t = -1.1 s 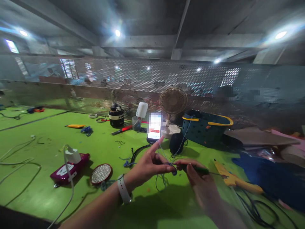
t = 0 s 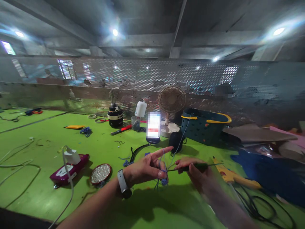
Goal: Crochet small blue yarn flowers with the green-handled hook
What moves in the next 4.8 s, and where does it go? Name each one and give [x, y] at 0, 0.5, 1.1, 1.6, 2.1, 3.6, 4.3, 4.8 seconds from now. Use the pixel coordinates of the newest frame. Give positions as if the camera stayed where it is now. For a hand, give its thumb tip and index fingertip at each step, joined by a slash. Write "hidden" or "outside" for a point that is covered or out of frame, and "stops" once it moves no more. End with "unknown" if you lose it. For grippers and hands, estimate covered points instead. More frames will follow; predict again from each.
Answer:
green-handled crochet hook: [197, 167] [193, 163] [193, 164] [194, 165] [191, 185] [200, 167] [201, 165] [202, 164]
small blue crochet piece with trailing yarn: [165, 179] [173, 178] [174, 168] [173, 167] [175, 169] [176, 171] [172, 172] [172, 175]
left hand: [163, 176]/[172, 148] [171, 176]/[170, 144] [174, 169]/[167, 141] [174, 165]/[164, 139] [174, 164]/[166, 141] [174, 171]/[169, 142] [171, 170]/[171, 144] [171, 174]/[173, 147]
right hand: [188, 166]/[182, 167] [185, 161]/[180, 164] [184, 159]/[179, 161] [184, 159]/[178, 160] [177, 170]/[172, 162] [188, 163]/[182, 162] [192, 160]/[185, 162] [190, 159]/[184, 165]

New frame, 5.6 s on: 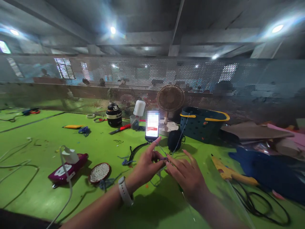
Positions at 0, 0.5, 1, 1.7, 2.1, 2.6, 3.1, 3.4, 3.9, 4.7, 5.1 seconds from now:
green-handled crochet hook: [178, 183] [186, 175] [190, 187] [189, 182] [187, 181] [190, 180] [197, 177] [205, 173] [196, 163] [193, 162] [194, 161]
small blue crochet piece with trailing yarn: [166, 162] [170, 163] [173, 167] [172, 165] [171, 163] [170, 169] [166, 167] [166, 168] [171, 170] [171, 168] [169, 169]
left hand: [170, 161]/[162, 138] [170, 161]/[160, 138] [171, 163]/[163, 140] [172, 162]/[159, 136] [172, 162]/[158, 137] [169, 165]/[167, 142] [165, 162]/[166, 140] [166, 165]/[168, 142] [170, 168]/[166, 139] [171, 164]/[168, 143] [168, 166]/[171, 148]
right hand: [171, 170]/[162, 164] [174, 167]/[169, 161] [177, 168]/[171, 163] [176, 169]/[170, 164] [176, 167]/[170, 163] [179, 172]/[174, 166] [187, 175]/[179, 170] [189, 168]/[183, 166] [187, 160]/[182, 159] [184, 157]/[181, 158] [186, 156]/[184, 157]

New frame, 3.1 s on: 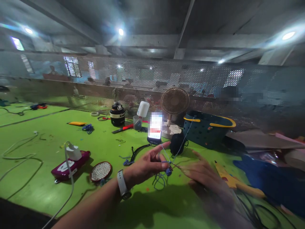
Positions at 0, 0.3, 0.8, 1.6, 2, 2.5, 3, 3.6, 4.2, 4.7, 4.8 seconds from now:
green-handled crochet hook: [203, 184] [211, 181] [201, 170] [197, 168] [198, 167] [200, 168] [197, 165] [195, 164] [214, 178] [209, 176] [210, 176]
small blue crochet piece with trailing yarn: [169, 170] [169, 172] [174, 174] [174, 173] [172, 173] [168, 174] [170, 175] [171, 174] [170, 166] stops
left hand: [168, 166]/[170, 143] [169, 168]/[171, 145] [173, 172]/[170, 142] [174, 169]/[172, 147] [171, 170]/[174, 151] [168, 170]/[175, 153] [170, 170]/[175, 150] [173, 170]/[176, 153] [172, 163]/[172, 159] stops
right hand: [191, 181]/[183, 175] [193, 174]/[188, 172] [191, 165]/[186, 163] [188, 162]/[184, 163] [190, 161]/[187, 162] [191, 164]/[188, 163] [193, 159]/[187, 162] [193, 157]/[188, 160] [194, 168]/[191, 167] [190, 169]/[186, 166] [191, 168]/[187, 167]

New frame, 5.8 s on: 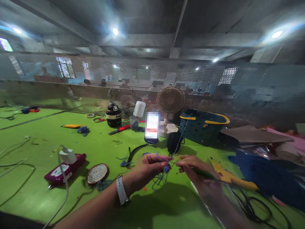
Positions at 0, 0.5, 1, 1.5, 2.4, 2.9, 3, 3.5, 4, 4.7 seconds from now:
green-handled crochet hook: [202, 172] [200, 175] [202, 175] [199, 178] [198, 179] [209, 173] [206, 174] [198, 178] [190, 173] [191, 169]
small blue crochet piece with trailing yarn: [167, 169] [166, 167] [165, 163] [167, 165] [168, 169] [166, 166] [168, 167] [170, 169] [173, 171] [170, 166]
left hand: [170, 165]/[171, 160] [169, 163]/[169, 160] [166, 160]/[167, 156] [168, 161]/[168, 156] [170, 166]/[170, 162] [169, 163]/[168, 159] [170, 164]/[168, 159] [170, 164]/[170, 156] [173, 169]/[155, 140] [175, 177]/[165, 148]
right hand: [183, 167]/[179, 166] [183, 168]/[180, 165] [185, 166]/[181, 164] [183, 168]/[178, 167] [182, 169]/[177, 166] [190, 163]/[186, 163] [188, 166]/[184, 164] [181, 169]/[177, 167] [174, 169]/[169, 162] [179, 161]/[174, 159]

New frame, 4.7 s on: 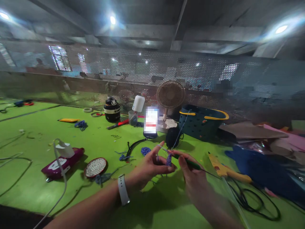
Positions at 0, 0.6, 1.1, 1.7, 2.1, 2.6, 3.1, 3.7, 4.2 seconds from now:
left hand: [174, 171]/[163, 142] [169, 178]/[170, 147] [170, 163]/[171, 147] [166, 163]/[168, 147] [164, 160]/[165, 142] [161, 160]/[163, 145] [158, 163]/[161, 141] [157, 158]/[164, 145] [159, 161]/[165, 148]

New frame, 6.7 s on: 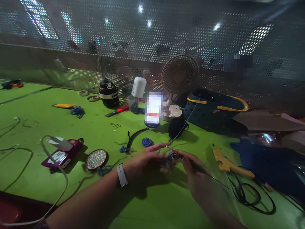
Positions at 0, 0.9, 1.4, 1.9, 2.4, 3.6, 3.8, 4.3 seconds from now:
green-handled crochet hook: [195, 165] [192, 166] [190, 167] [187, 172] [190, 167] [188, 163] stops
left hand: [166, 157]/[171, 144] [171, 162]/[165, 136] [164, 146]/[165, 137] [172, 165]/[168, 137] [170, 158]/[167, 136] [179, 175]/[167, 142] [177, 173]/[164, 138] [172, 161]/[165, 138]
right hand: [181, 156]/[175, 153] [180, 159]/[174, 155] [178, 161]/[174, 156] [176, 167]/[169, 159] [181, 163]/[174, 155] [177, 153]/[170, 152] stops

